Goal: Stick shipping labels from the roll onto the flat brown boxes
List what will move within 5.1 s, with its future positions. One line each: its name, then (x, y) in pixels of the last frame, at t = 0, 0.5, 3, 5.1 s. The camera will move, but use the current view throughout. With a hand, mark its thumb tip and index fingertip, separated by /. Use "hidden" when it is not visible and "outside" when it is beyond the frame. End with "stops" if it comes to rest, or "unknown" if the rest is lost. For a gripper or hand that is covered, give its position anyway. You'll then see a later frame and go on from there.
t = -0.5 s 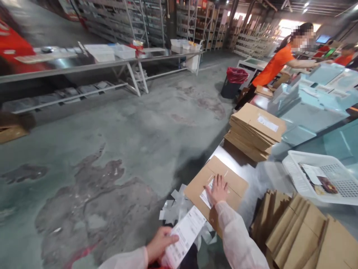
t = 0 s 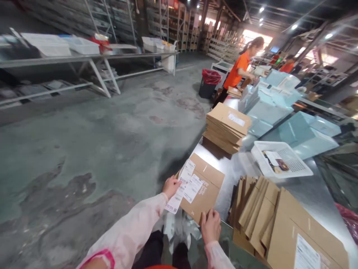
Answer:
strip of white shipping labels: (178, 220) (192, 202) (199, 203) (170, 205)
flat brown cardboard box: (200, 188) (285, 227) hidden hidden
flat brown cardboard box: hidden (212, 202) (296, 246) (292, 230)
flat brown cardboard box: hidden hidden (198, 196) (197, 189)
right hand: (207, 211)/(210, 209) outside outside (207, 215)/(211, 215)

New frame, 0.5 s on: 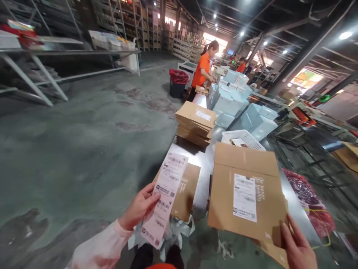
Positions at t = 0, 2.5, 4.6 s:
strip of white shipping labels: (165, 196) (172, 194) (150, 208)
flat brown cardboard box: (184, 190) (253, 203) (251, 194)
left hand: (162, 193)/(164, 187) (166, 206)/(169, 202) (153, 192)/(148, 186)
right hand: (276, 220)/(279, 213) (258, 216)/(278, 208) (188, 205)/(192, 204)

